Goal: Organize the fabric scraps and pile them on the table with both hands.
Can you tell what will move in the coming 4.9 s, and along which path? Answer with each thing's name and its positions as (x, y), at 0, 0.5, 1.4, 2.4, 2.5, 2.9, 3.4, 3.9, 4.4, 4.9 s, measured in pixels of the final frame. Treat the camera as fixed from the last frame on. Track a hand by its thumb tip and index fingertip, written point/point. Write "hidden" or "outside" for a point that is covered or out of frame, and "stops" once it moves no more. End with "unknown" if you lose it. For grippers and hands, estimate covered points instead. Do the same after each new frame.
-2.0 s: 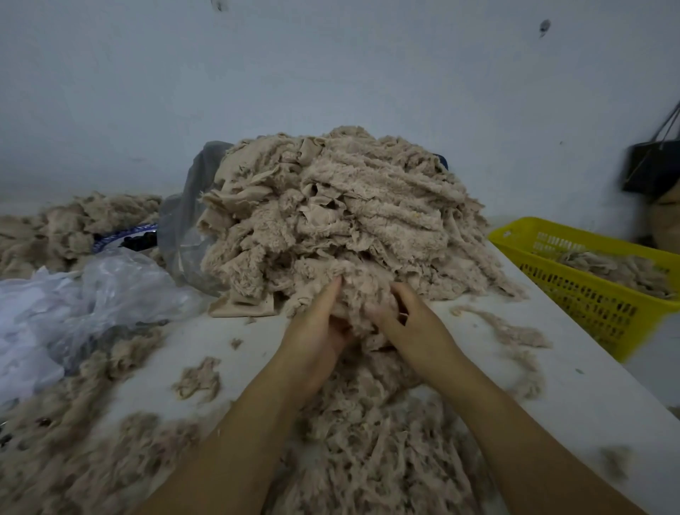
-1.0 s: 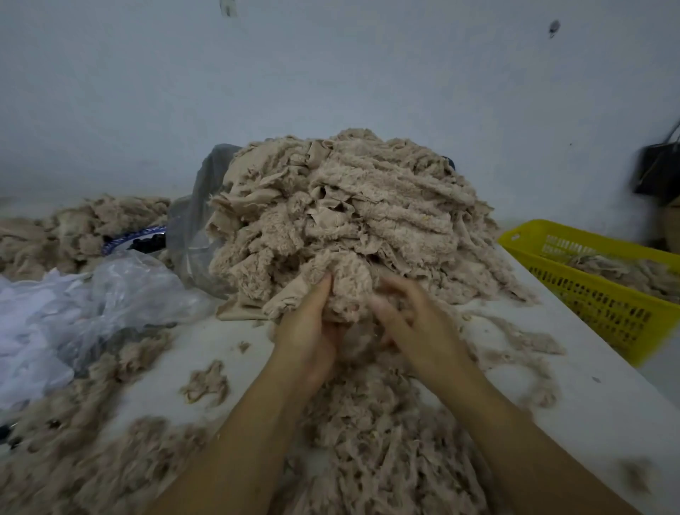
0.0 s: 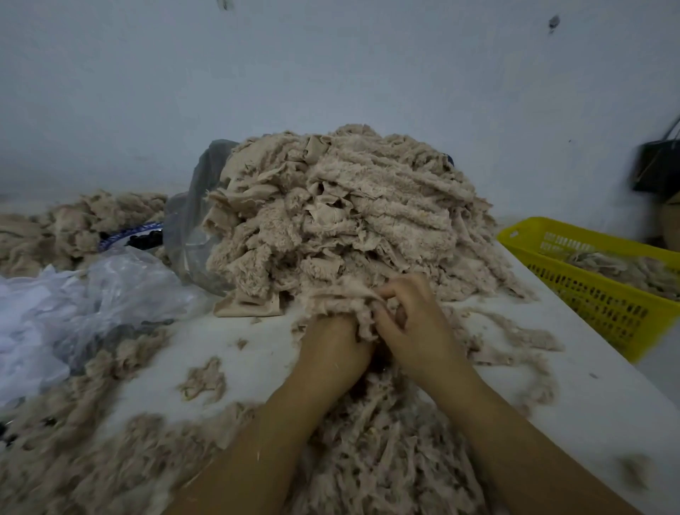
beige plush fabric piece: (342, 302) (385, 284) (383, 322) (345, 313) (341, 302) (351, 284) (550, 252) hidden hidden hidden
beige plush fabric piece: hidden hidden hidden hidden hidden hidden hidden (369, 296) (402, 302) (347, 313)
left hand: (362, 322)/(365, 328) (366, 298)/(384, 294) (352, 312)/(368, 309) (305, 266)/(335, 270) (291, 267)/(326, 264) (315, 259)/(342, 257) (387, 310)/(387, 279) (337, 288)/(346, 297) (406, 314)/(401, 317) (323, 272)/(327, 289)
right hand: (367, 303)/(370, 303) (364, 300)/(360, 314) (407, 290)/(405, 326) (409, 283)/(410, 313) (392, 293)/(379, 338) (386, 289)/(374, 308) (526, 249)/(488, 249) (394, 323)/(407, 340) (413, 304)/(408, 292) (403, 321)/(393, 316)

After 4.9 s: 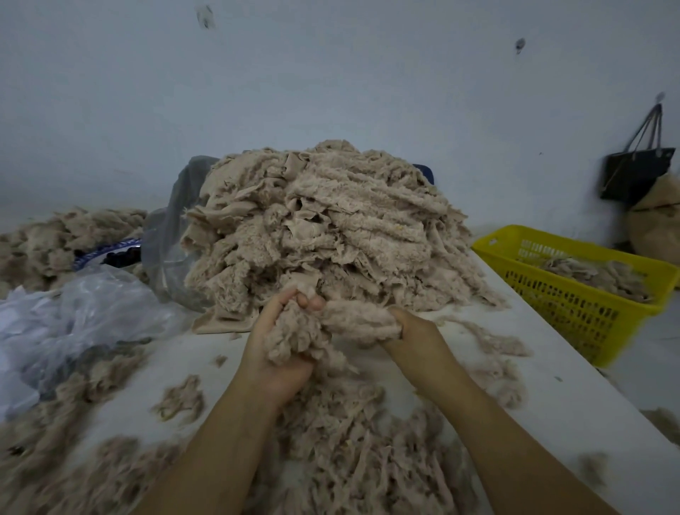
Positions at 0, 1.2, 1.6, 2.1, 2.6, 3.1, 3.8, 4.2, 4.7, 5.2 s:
beige plush fabric piece: (324, 327) (351, 297) (319, 301) (359, 313) (551, 248) hidden hidden hidden hidden hidden
beige plush fabric piece: hidden hidden hidden hidden hidden (351, 311) (353, 303) (360, 321) (364, 306) (405, 305)
left hand: (300, 287)/(303, 304) (304, 292)/(326, 285) (281, 278)/(310, 276) (327, 292)/(330, 309) (355, 323)/(362, 315) (399, 335)/(406, 348) (312, 265)/(337, 266) (347, 289)/(366, 296) (383, 314)/(382, 356) (309, 291)/(314, 311)
right hand: (380, 332)/(370, 328) (367, 302)/(372, 330) (397, 283)/(403, 328) (358, 317)/(350, 311) (500, 269)/(460, 274) (381, 300)/(360, 316) (423, 312)/(423, 310) (375, 324)/(366, 286) (413, 312)/(410, 304) (430, 290)/(423, 312)

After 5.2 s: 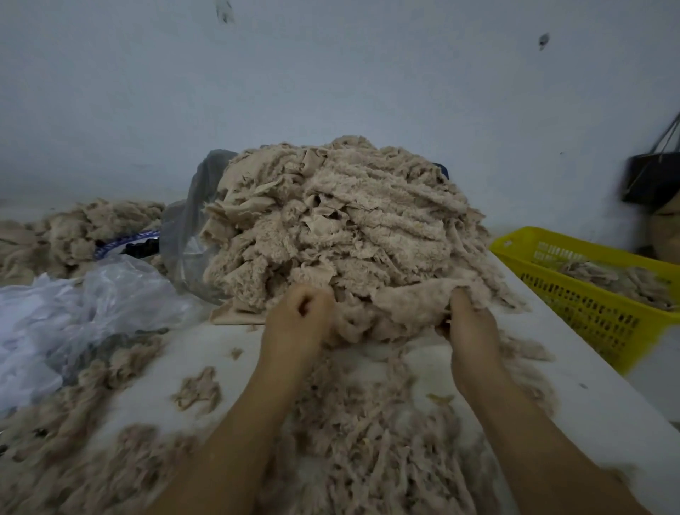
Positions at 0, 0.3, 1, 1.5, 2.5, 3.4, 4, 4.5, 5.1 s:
beige plush fabric piece: (423, 304) (390, 309) (354, 303) (342, 301) (381, 304) hidden hidden hidden hidden
beige plush fabric scrap: hidden hidden hidden hidden hidden (361, 322) (386, 321) (347, 331) (365, 318)
left hand: (327, 287)/(332, 307) (383, 337)/(385, 313) (321, 279)/(358, 275) (303, 274)/(326, 286) (368, 300)/(378, 302) (353, 303)/(342, 339) (334, 295)/(350, 308) (304, 280)/(324, 279) (349, 298)/(350, 308)
right hand: (450, 290)/(441, 312) (395, 297)/(383, 316) (410, 276)/(374, 292) (399, 290)/(384, 297) (385, 304)/(368, 315) (347, 340)/(353, 358) (426, 298)/(419, 320) (344, 339)/(343, 335) (381, 300)/(382, 336)

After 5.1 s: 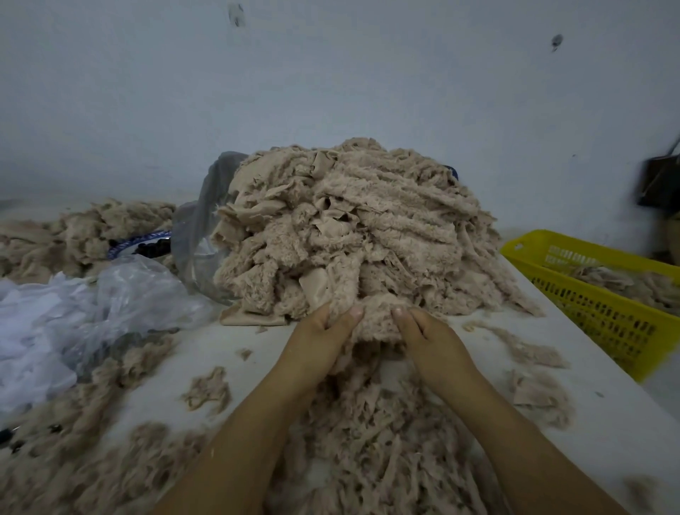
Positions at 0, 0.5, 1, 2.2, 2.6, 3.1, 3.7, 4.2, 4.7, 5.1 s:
beige plush fabric scrap: (375, 321) (373, 333) (363, 334) (373, 331) hidden hidden hidden hidden hidden hidden
beige plush fabric piece: hidden hidden hidden (332, 283) (358, 300) (414, 303) (357, 321) (375, 323) (338, 334) (343, 336)
left hand: (359, 300)/(360, 310) (363, 300)/(373, 314) (354, 303)/(369, 299) (370, 313)/(376, 315) (404, 313)/(419, 338) (272, 303)/(277, 293) (341, 302)/(364, 302) (373, 308)/(390, 305) (305, 279)/(333, 279) (330, 286)/(351, 294)
right hand: (392, 303)/(392, 339) (383, 303)/(372, 317) (382, 308)/(371, 336) (403, 292)/(393, 324) (403, 298)/(391, 298) (474, 284)/(447, 285) (362, 351)/(389, 368) (380, 303)/(358, 314) (449, 284)/(434, 294) (345, 318)/(349, 343)

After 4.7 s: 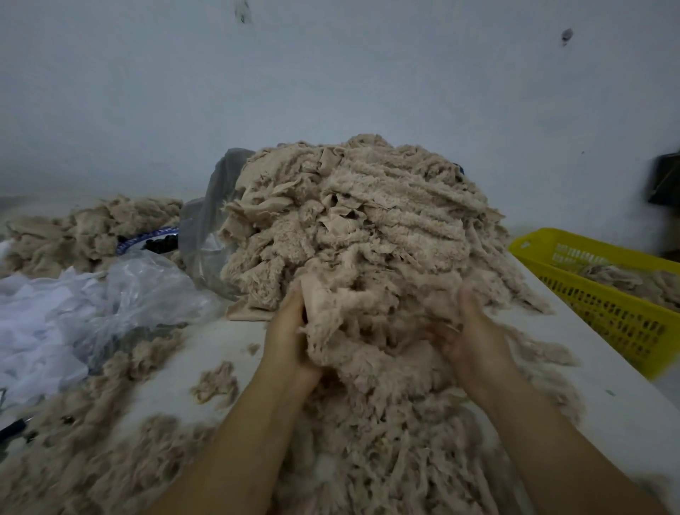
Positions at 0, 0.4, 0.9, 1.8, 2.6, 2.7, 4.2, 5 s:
beige plush fabric piece: (345, 329) (351, 331) (368, 336) (375, 357) (375, 366) (378, 370) (371, 326) (543, 257)
left hand: (312, 274)/(340, 275) (338, 281)/(359, 289) (323, 277)/(334, 274) (379, 293)/(389, 298) (398, 313)/(412, 318) (402, 319)/(416, 326) (312, 268)/(342, 288) (338, 287)/(351, 284)
right hand: (457, 280)/(442, 290) (354, 314)/(357, 338) (435, 275)/(420, 287) (404, 299)/(408, 315) (416, 282)/(412, 318) (405, 291)/(375, 307) (427, 307)/(426, 303) (536, 260)/(486, 262)

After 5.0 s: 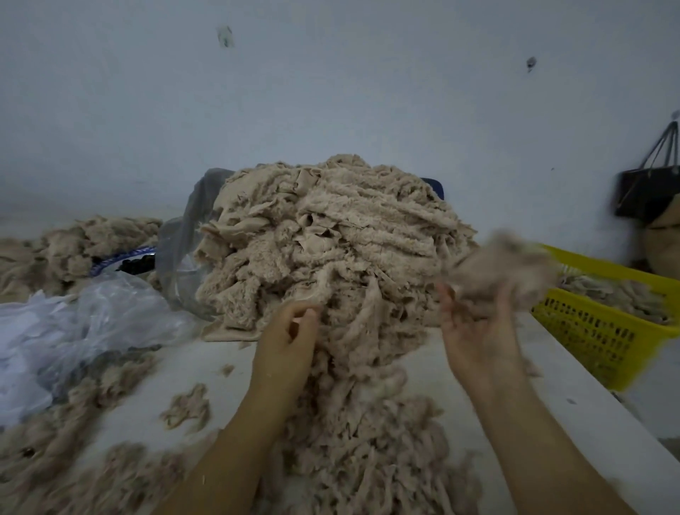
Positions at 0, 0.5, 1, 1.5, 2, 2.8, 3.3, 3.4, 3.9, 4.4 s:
beige plush fabric piece: hidden (349, 318) (388, 349) (363, 339) (360, 347) (358, 335) (338, 340) (344, 345) (340, 342) (306, 321)
left hand: (310, 306)/(323, 303) (342, 313)/(344, 335) (387, 331)/(387, 369) (354, 289)/(371, 302) (346, 282)/(362, 300) (365, 321)/(365, 313) (310, 295)/(317, 299) (325, 286)/(341, 307) (313, 295)/(331, 305) (271, 293)/(292, 284)
right hand: (495, 276)/(453, 278) (376, 313)/(355, 324) (402, 305)/(373, 319) (375, 312)/(349, 324) (377, 314)/(369, 339) (388, 302)/(369, 307) (372, 316)/(369, 338) (372, 312)/(367, 332) (419, 304)/(404, 329) (463, 309)/(445, 323)

